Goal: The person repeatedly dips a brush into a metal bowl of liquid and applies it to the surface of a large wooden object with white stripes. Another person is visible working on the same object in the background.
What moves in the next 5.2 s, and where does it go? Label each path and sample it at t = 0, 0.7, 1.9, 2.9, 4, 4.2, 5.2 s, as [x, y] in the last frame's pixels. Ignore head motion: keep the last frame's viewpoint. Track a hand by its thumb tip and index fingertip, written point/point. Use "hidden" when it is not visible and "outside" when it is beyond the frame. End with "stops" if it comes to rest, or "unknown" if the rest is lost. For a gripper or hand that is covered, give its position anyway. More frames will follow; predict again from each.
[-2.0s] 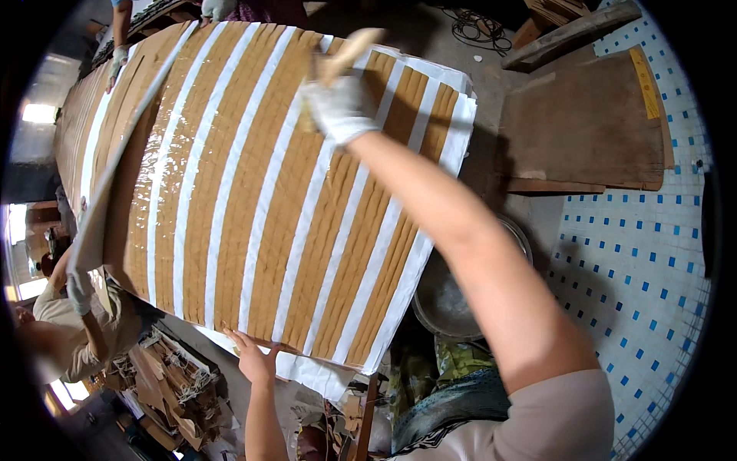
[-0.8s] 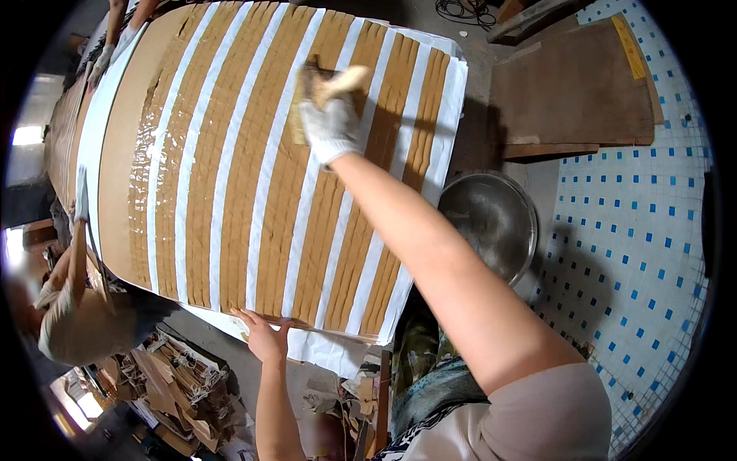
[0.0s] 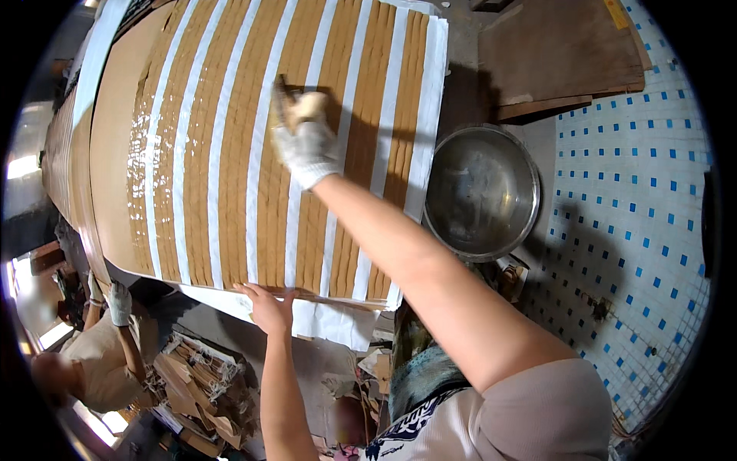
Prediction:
wide brush with wooden handle: [295, 105] [339, 161] [432, 212] [306, 256] [285, 262] [324, 293] [399, 273]
left hand: [292, 293]/[247, 285] [293, 294]/[247, 284] [294, 292]/[245, 282] [267, 304]/[252, 267] [256, 302]/[250, 264] stops
right hand: [281, 129]/[297, 118] [329, 180]/[349, 178] [428, 210]/[420, 213] [309, 253]/[295, 261] [293, 277]/[289, 261] [328, 295]/[313, 285] [408, 278]/[394, 260]

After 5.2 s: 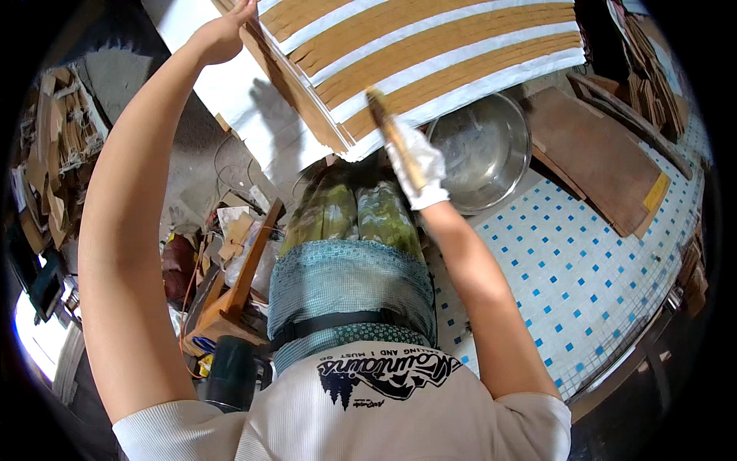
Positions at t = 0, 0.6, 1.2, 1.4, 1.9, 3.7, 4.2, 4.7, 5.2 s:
wide brush with wooden handle: [391, 133] [379, 160] [429, 132] [535, 79] [590, 76] [461, 188] [501, 209] [496, 182] [533, 212]
large metal bowl: [474, 152] [474, 152] [474, 152] [474, 152] [474, 152] [474, 152] [474, 152] [473, 146] [506, 174]
left hand: [215, 42]/[251, 2] [207, 46]/[240, 6] [189, 57]/[215, 16] [182, 63]/[207, 23] [173, 74]/[195, 38] [243, 139]/[244, 106] [400, 146]/[390, 139] [415, 125]/[409, 106] [446, 152]/[450, 131]
right hand: [396, 144]/[398, 119] [386, 166]/[378, 145] [433, 128]/[432, 109] [538, 85]/[528, 87] [585, 70]/[576, 81] [468, 189]/[453, 185] [511, 216]/[501, 206] [507, 188]/[497, 179] [544, 222]/[534, 209]

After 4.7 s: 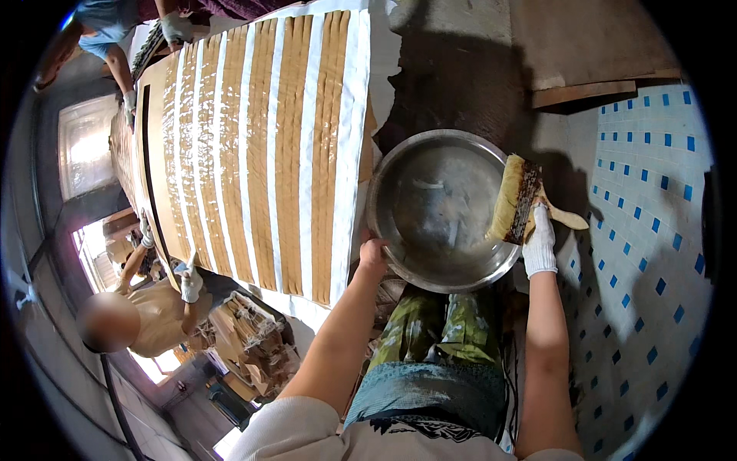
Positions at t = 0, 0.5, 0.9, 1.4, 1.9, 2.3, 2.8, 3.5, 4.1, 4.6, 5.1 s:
wide brush with wooden handle: [527, 203] [577, 211] [585, 188] [210, 347] [220, 389] [220, 381] [184, 351] [143, 284] [124, 242] [109, 207] [101, 179]
large metal bowl: [447, 211] [460, 231] [394, 293] [252, 401] [269, 430] [246, 409] [204, 372] [157, 304] [132, 258] [115, 219] [107, 186]
left hand: [387, 241]/[380, 225] [396, 260]/[394, 234] [344, 317]/[341, 295] [259, 427]/[261, 424] [297, 453]/[296, 448] [281, 433]/[279, 427] [228, 397]/[227, 391] [167, 325]/[168, 320] [137, 272]/[137, 271] [117, 231]/[117, 229] [104, 192]/[104, 191]
right hand: [540, 200]/[531, 194] [595, 215]/[581, 199] [617, 210]/[601, 155] [191, 361]/[195, 332] [212, 392]/[213, 385] [214, 380]/[218, 378] [180, 349]/[184, 348] [140, 283]/[142, 282] [122, 241]/[123, 239] [107, 207]/[108, 204] [98, 180]/[99, 176]

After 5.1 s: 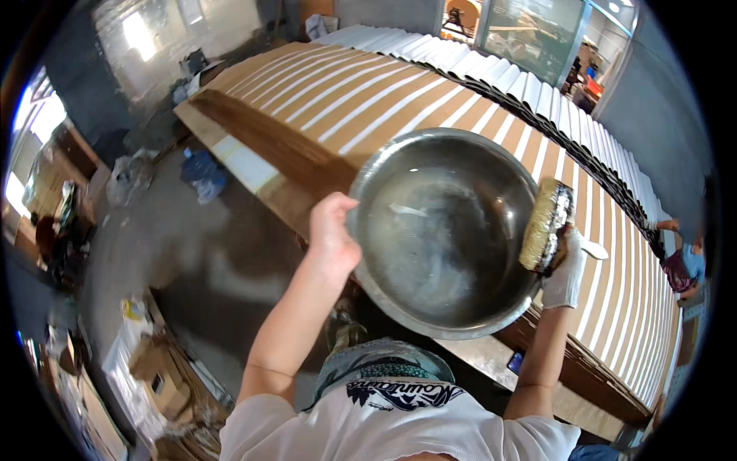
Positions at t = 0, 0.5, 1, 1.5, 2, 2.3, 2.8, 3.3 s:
wide brush with wooden handle: [555, 229] [561, 158] [478, 141] [470, 150] [508, 171] [487, 143] [455, 106] [352, 80]
large metal bowl: [447, 233] [479, 150] [470, 139] stops
left hand: [353, 197]/[360, 195] [413, 108]/[419, 111] [354, 39]/[345, 55] [235, 38]/[226, 62] [93, 126]/[97, 146] [84, 133]/[89, 149] [140, 79]/[141, 91] [210, 73]/[215, 69]
right hand: [571, 221]/[561, 209] [571, 156]/[564, 152] [478, 139]/[490, 155] [463, 149]/[479, 156] [513, 154]/[509, 165] [514, 132]/[507, 138] [465, 99]/[460, 99] [351, 76]/[354, 80]

